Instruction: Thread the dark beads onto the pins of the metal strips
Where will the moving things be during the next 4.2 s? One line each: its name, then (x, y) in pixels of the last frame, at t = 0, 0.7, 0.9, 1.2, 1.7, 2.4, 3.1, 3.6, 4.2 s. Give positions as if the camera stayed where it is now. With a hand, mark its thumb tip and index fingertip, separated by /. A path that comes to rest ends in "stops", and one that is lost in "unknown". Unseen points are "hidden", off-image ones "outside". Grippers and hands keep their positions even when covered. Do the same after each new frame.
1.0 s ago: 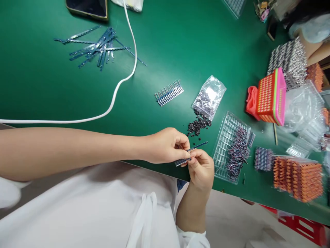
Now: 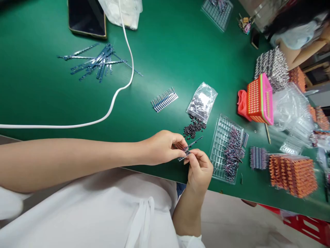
metal pin strip with blue backing: (184, 154) (184, 160) (185, 156) (185, 154) (184, 152) (184, 152) (184, 152) (183, 140) (183, 137)
thin beaded metal strip: hidden (195, 154) (196, 158) (221, 170) (216, 169) (215, 173) (214, 174) hidden hidden
left hand: (185, 154)/(186, 152) (187, 158)/(183, 161) (190, 154)/(184, 157) (189, 152)/(184, 155) (189, 151)/(183, 154) (189, 150)/(183, 153) (189, 150)/(183, 152) (189, 137)/(184, 138) (187, 133)/(183, 136)
right hand: (190, 154)/(189, 154) (190, 158)/(187, 157) (204, 164)/(201, 163) (226, 175)/(225, 173) (218, 173)/(218, 170) (221, 178)/(220, 176) (219, 177)/(220, 171) (203, 163)/(202, 157) (193, 147)/(190, 142)

